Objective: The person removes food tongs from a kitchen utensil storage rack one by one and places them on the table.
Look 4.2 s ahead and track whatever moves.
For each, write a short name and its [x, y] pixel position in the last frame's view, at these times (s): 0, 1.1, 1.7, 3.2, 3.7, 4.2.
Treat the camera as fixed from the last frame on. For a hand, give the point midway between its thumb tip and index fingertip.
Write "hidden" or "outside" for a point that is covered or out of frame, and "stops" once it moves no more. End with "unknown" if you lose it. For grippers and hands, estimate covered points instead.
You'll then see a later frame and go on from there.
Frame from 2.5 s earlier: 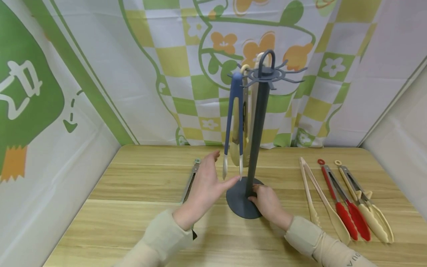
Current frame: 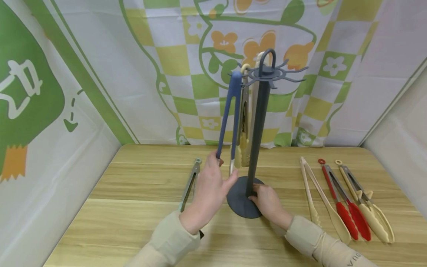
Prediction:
blue tongs with white tips: [230, 125] [219, 125] [213, 124] [187, 122] [178, 129] [174, 140]
left hand: [223, 161] [208, 161] [198, 159] [183, 157] [175, 159] [170, 167]

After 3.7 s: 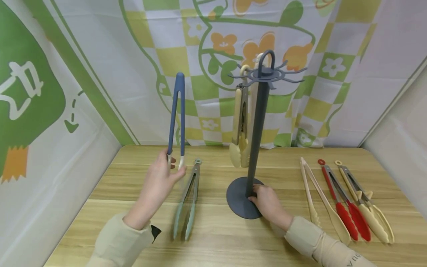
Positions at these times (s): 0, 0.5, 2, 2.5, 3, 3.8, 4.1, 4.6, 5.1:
blue tongs with white tips: [177, 130] [174, 140] [165, 173] [164, 185] [164, 192] [164, 200] stops
left hand: [174, 160] [170, 167] [160, 194] [159, 203] [158, 207] [159, 212] [159, 213] stops

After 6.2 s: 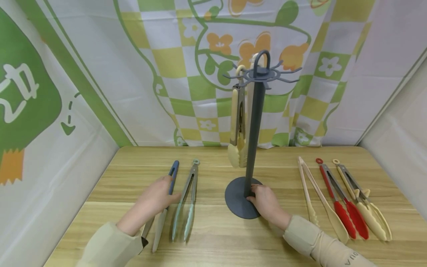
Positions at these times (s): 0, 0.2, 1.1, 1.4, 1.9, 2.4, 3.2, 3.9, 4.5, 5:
left hand: [173, 186] [183, 175] [205, 153] [212, 151] [221, 148] [226, 145] [227, 142] [230, 148] [232, 150] [233, 150]

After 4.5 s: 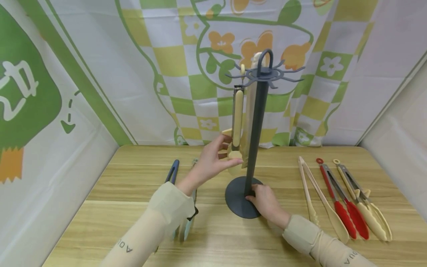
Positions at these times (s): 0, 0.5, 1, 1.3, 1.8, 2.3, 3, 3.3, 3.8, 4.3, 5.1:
yellow and steel tongs: [238, 122] [238, 123] [238, 127] [238, 128] [238, 131] [237, 132] [231, 133] [227, 132] [221, 132] [214, 129] [195, 127]
left hand: [233, 149] [234, 150] [236, 154] [237, 155] [236, 158] [234, 160] [226, 163] [221, 161] [210, 161] [207, 161] [193, 160]

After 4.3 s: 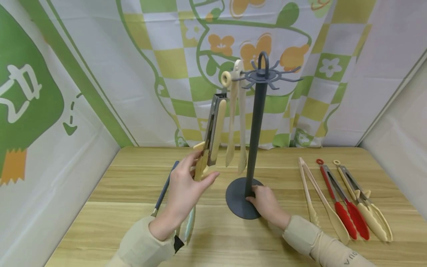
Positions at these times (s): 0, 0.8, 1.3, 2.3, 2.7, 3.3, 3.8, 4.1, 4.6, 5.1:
yellow and steel tongs: [214, 130] [195, 128] [177, 134] [150, 153] [143, 162] [138, 176] [139, 185] [139, 188] [141, 194] [143, 198]
left hand: [207, 161] [193, 160] [176, 162] [149, 171] [141, 178] [134, 187] [135, 193] [135, 197] [137, 202] [138, 206]

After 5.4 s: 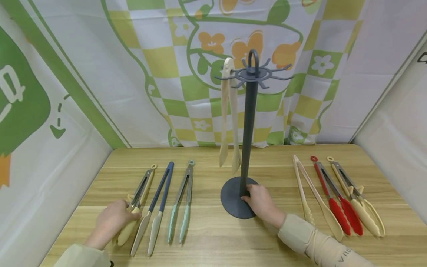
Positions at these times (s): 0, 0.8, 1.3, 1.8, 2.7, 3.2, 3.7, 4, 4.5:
left hand: [132, 213] [133, 216] [132, 214] [131, 198] [168, 167] [185, 160] [200, 154] [207, 152] [219, 149]

